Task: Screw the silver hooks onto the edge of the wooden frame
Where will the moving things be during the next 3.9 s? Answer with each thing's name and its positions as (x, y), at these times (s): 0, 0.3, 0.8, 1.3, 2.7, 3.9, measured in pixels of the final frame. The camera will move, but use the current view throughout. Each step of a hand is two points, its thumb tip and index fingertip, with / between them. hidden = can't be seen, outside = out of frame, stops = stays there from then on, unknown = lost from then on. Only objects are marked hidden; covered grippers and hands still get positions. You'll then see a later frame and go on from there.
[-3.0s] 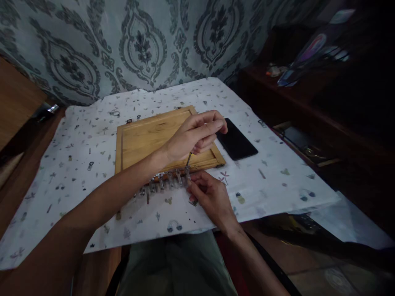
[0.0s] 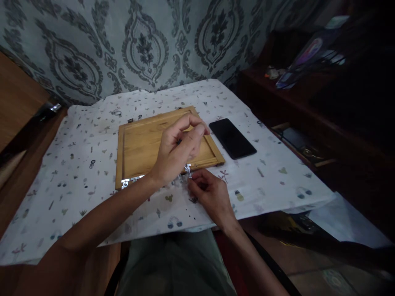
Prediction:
small screwdriver: hidden hidden hidden hidden (189, 156) (182, 152)
left hand: (210, 123)/(204, 137) (215, 128)/(207, 140) (217, 129)/(210, 139) (219, 119)/(216, 130) (219, 133)/(221, 131) (198, 117)/(199, 117)

